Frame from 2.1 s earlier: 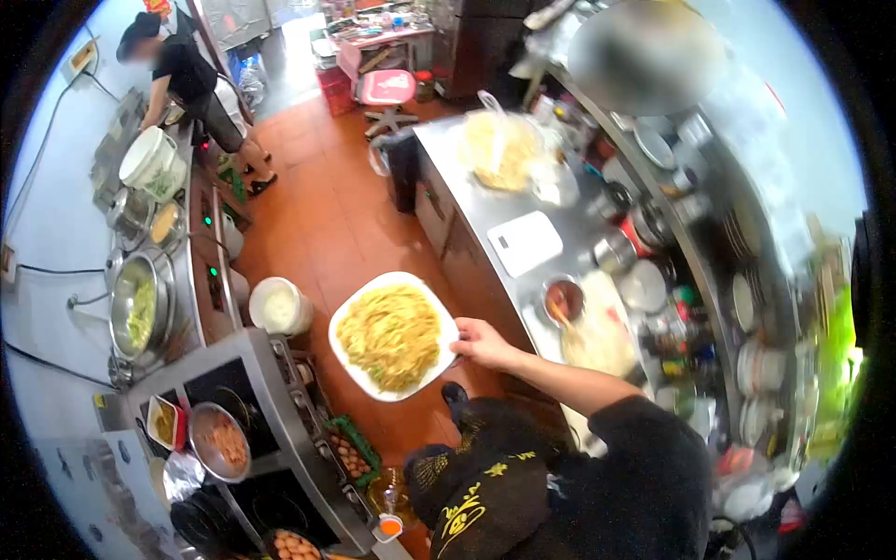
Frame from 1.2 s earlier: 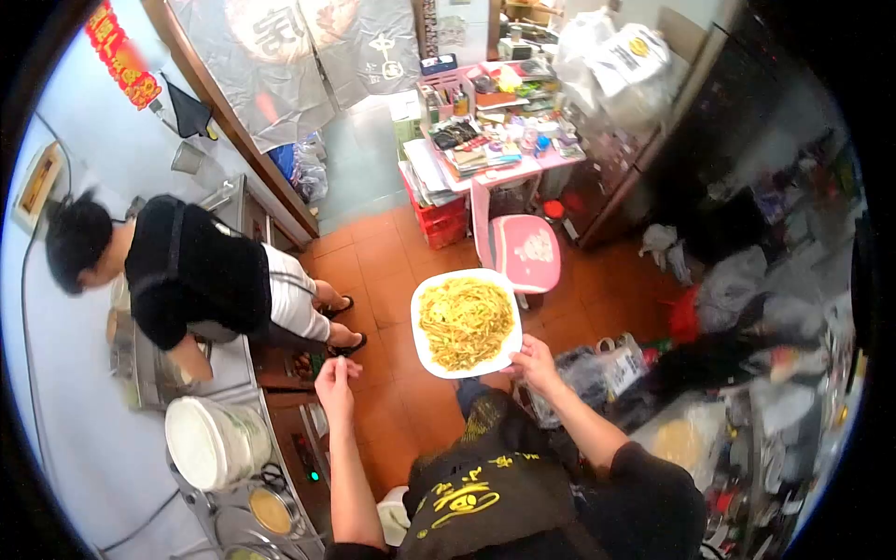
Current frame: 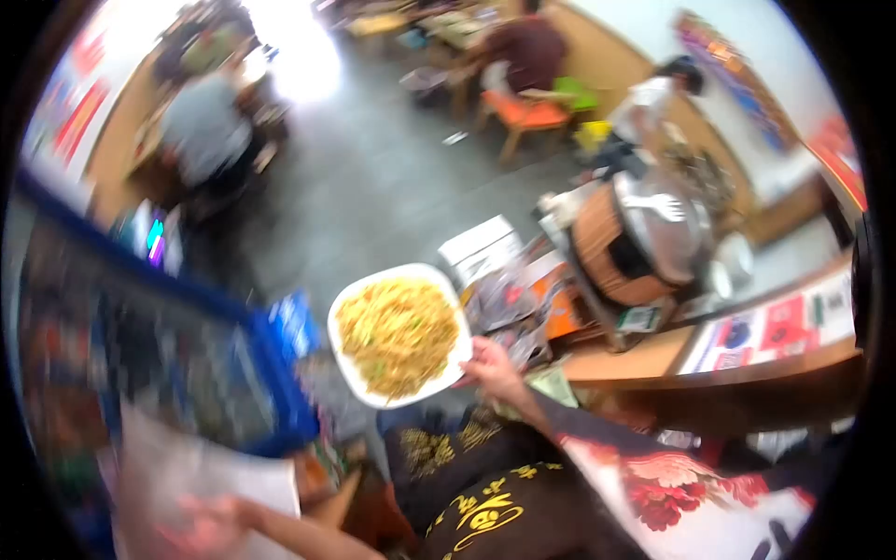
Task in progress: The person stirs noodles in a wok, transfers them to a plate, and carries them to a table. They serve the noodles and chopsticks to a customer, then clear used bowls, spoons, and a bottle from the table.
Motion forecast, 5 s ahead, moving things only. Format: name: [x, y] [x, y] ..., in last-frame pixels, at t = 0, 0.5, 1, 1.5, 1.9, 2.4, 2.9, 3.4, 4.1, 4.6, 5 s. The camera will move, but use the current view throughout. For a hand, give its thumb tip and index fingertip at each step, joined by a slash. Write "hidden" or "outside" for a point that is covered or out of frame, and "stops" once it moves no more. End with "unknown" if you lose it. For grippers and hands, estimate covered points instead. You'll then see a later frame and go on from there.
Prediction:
white square plate of fried noodles: [399, 335] [392, 362] [334, 372] [243, 402] [248, 403] [241, 409] [270, 402] [260, 406] [240, 407] [265, 398] [262, 445]
bunch of black chopsticks: hidden hidden hidden hidden hidden hidden hidden hidden [242, 505] [240, 455] [243, 499]
left hand: [155, 448]/[127, 469] [221, 449]/[223, 446] [224, 516]/[229, 517] [209, 525]/[208, 519] [198, 501]/[198, 495] [200, 503]/[198, 496] [203, 521]/[202, 515] [204, 511]/[202, 503] [234, 507]/[236, 503] [257, 471]/[264, 471] [259, 510]/[266, 510]
right hand: [460, 363]/[454, 348] [442, 386]/[441, 372] [400, 391]/[397, 375] [329, 430]/[327, 412] [333, 429]/[332, 413] [324, 426]/[324, 412] [334, 421]/[332, 404] [324, 423]/[321, 406] [325, 423]/[322, 408] [335, 409]/[333, 394] [319, 443]/[315, 431]

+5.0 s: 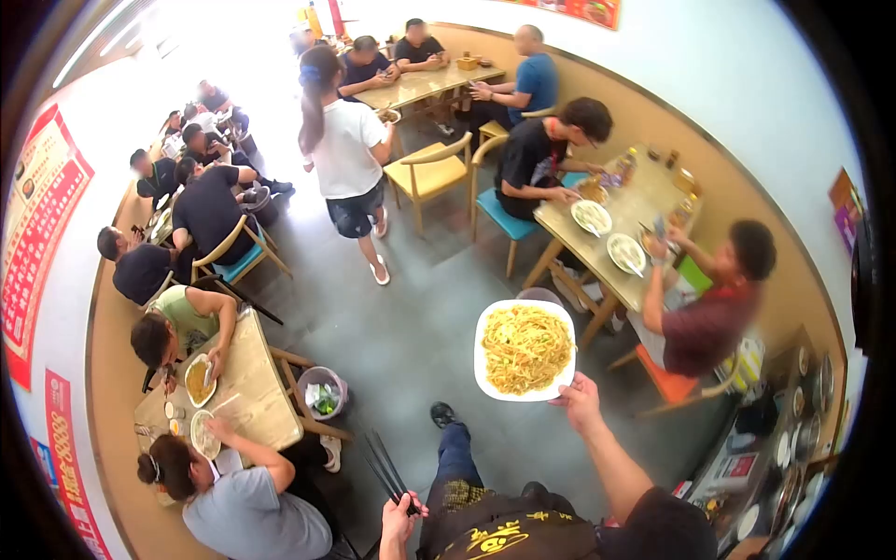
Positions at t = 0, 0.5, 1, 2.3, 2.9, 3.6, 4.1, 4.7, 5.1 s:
white square plate of fried noodles: [525, 349] [534, 372] [532, 390] [539, 400] [481, 464] [655, 322] stops
bunch of black chopsticks: [391, 473] [408, 486] [400, 476] [300, 559] outside outside [558, 528] [561, 548] [457, 195]
left hand: [407, 492]/[416, 495] [426, 503]/[434, 505] [415, 504]/[423, 507] outside outside outside [522, 559]/outside [566, 559]/outside [221, 522]/[228, 539]
right hand: [561, 387]/[558, 374] [583, 420]/[578, 404] [584, 430]/[578, 416] [529, 506]/[537, 490] [453, 559]/[458, 550] outside outside outside outside

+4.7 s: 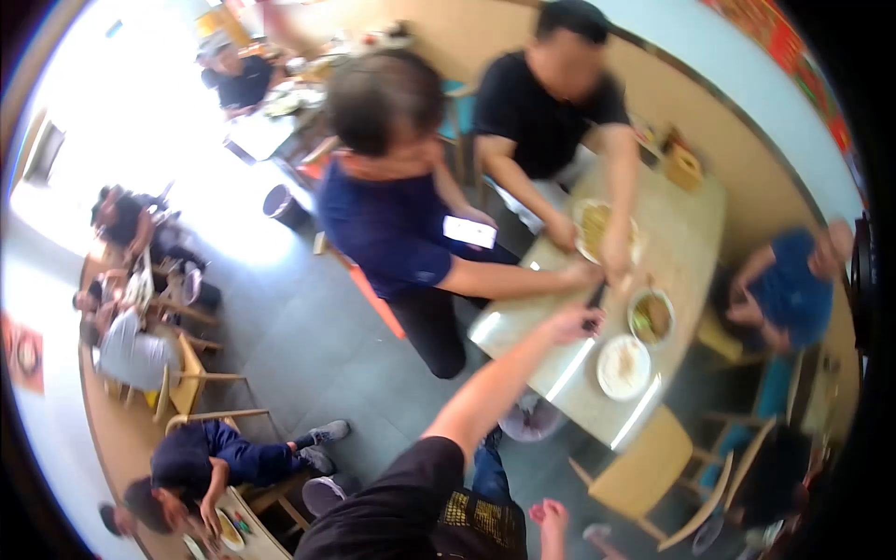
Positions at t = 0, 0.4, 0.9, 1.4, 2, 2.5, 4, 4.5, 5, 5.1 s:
bunch of black chopsticks: [595, 298] [560, 204] hidden hidden hidden hidden hidden hidden hidden hidden
wooden chair with orange seat: hidden [350, 167] [350, 167] [351, 167] [357, 188] stops
plastic drink bottle: hidden [314, 83] [314, 83] [314, 83] [314, 83] [316, 72] [335, 78] [331, 80] [315, 97] [312, 99]
left hand: [599, 312]/[601, 317] [474, 355]/[478, 366] [237, 295]/[239, 301] [231, 217]/[230, 219] [310, 95]/[302, 94] [323, 76]/[312, 77] [342, 78]/[341, 85] [337, 80]/[329, 84] [322, 93]/[311, 100] [321, 98]/[310, 104]
right hand: [543, 502]/[542, 501] [499, 480]/[508, 474] [306, 310]/[317, 306] [345, 151]/[364, 162] [332, 143]/[334, 150] [355, 75]/[355, 75] [332, 74]/[327, 76] [330, 75]/[327, 79] [320, 92]/[320, 97] [315, 92]/[314, 96]

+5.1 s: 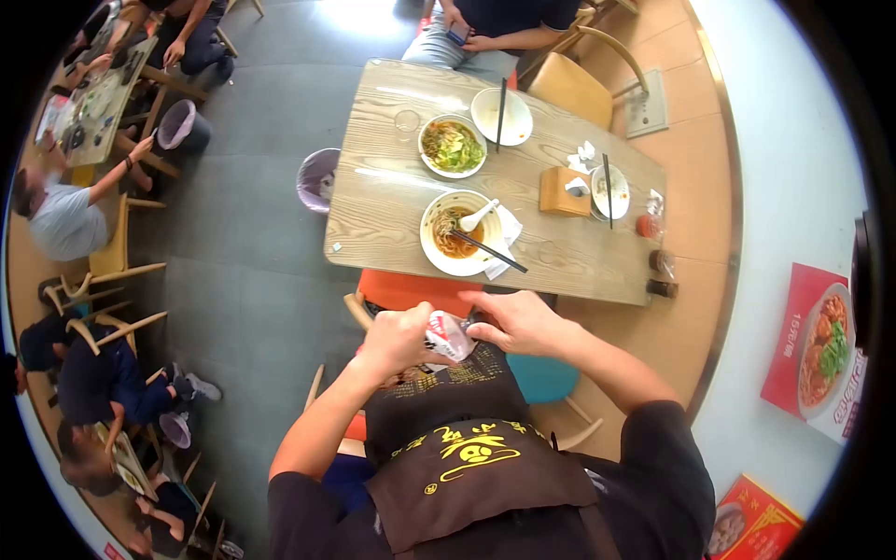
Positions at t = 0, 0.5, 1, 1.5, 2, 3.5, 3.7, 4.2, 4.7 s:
plastic drink bottle: [437, 340] [365, 315] [281, 265] [309, 174] hidden hidden hidden hidden hidden
paper napkin with bones: [655, 203] [655, 203] [655, 203] [655, 203] [655, 203] [655, 196] [650, 198] [670, 177] [567, 190]
left hand: [454, 362]/[426, 323] [375, 313]/[360, 304] [293, 258]/[276, 253] [310, 293]/[279, 281] [521, 243]/[522, 206] [652, 183]/[652, 177] [642, 187]/[640, 184] [666, 173]/[663, 173] [565, 194]/[561, 193]
right hand: [473, 327]/[472, 301] [394, 293]/[408, 304] [300, 244]/[313, 241] [299, 222]/[301, 206] [587, 219]/[597, 208] [654, 208]/[654, 204] [652, 206]/[651, 204] [665, 182]/[663, 182] [570, 191]/[564, 189]

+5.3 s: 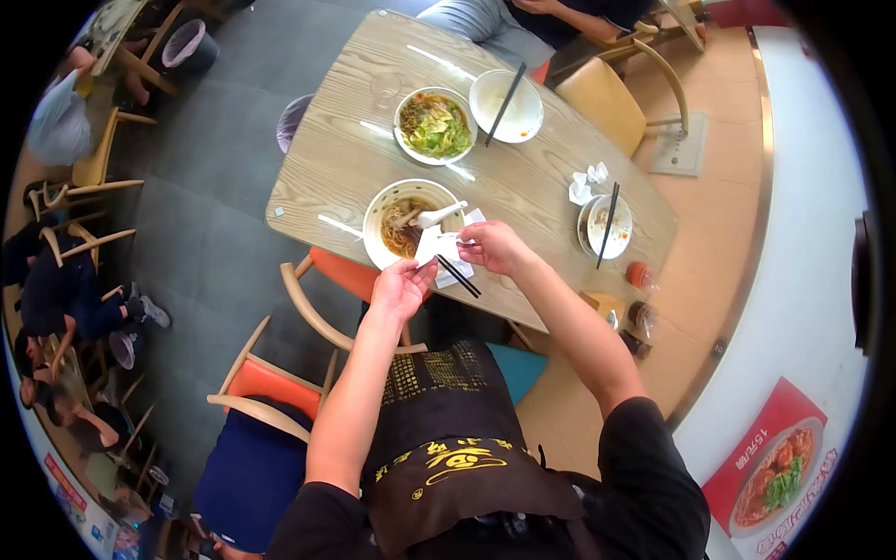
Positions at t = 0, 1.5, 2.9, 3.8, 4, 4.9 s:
flat white paper napkin: [462, 259] [528, 212] [304, 127] hidden hidden hidden
crumpled white tissues: [587, 182] [551, 184] hidden hidden hidden hidden
pair of black chopsticks: [505, 104] [505, 104] [505, 104] [621, 201] [613, 204] [488, 232]
pair of black chopsticks: [608, 224] [608, 224] [608, 224] [608, 224] [614, 227] [639, 269]
pair of black chopsticks: [456, 274] [456, 274] [456, 274] [456, 274] [456, 274] [590, 286]
left hand: [412, 260]/[422, 257] [516, 221]/[517, 213] [286, 126]/[273, 121] [417, 275]/[414, 263] [472, 293]/[485, 266] [447, 292]/[437, 280]
right hand: [462, 235]/[458, 234] [563, 186]/[561, 180] [494, 297]/[495, 285] [615, 214]/[619, 216] [615, 216]/[618, 215] [483, 228]/[477, 237]

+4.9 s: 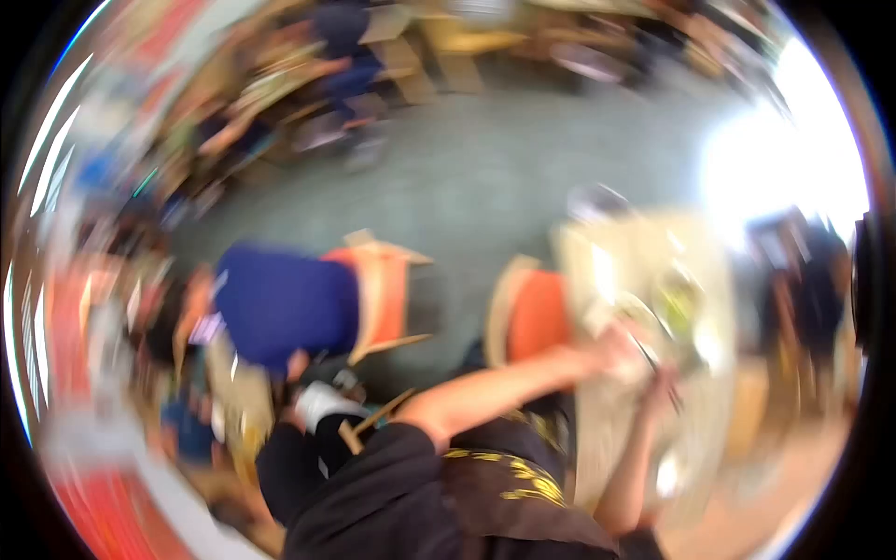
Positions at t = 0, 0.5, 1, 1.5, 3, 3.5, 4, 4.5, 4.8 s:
pair of black chopsticks: [658, 371] [667, 516] [661, 483] [644, 358] [660, 392] [642, 372] [647, 363] [674, 431] [660, 488]
pair of black chopsticks: [674, 495] [666, 517] [661, 483] hidden hidden hidden hidden hidden hidden
pair of black chopsticks: [643, 472] [656, 515] [640, 479] hidden hidden hidden hidden hidden hidden
white soup spoon: [641, 352] [643, 356] [640, 347] hidden [628, 365] [612, 358] [622, 354] [666, 392] [668, 444]
white bowl for leafy greens: [678, 304] [678, 304] [678, 304] [678, 304] [634, 337] [606, 353] [608, 358] [630, 290] [627, 253]
left hand: [634, 366]/[634, 356] [647, 365]/[652, 359] [651, 356]/[651, 353] [656, 362]/[655, 361] [614, 314]/[619, 318] [596, 323]/[597, 330] [596, 326]/[594, 333] [603, 274]/[611, 273] [597, 245]/[603, 244]
right hand: [660, 366]/[651, 368] [687, 516]/[681, 508] [677, 472]/[669, 469] [641, 365]/[646, 360] [646, 390]/[641, 385] [629, 374]/[623, 374] [638, 370]/[630, 371] [671, 420]/[669, 412] [664, 470]/[664, 463]

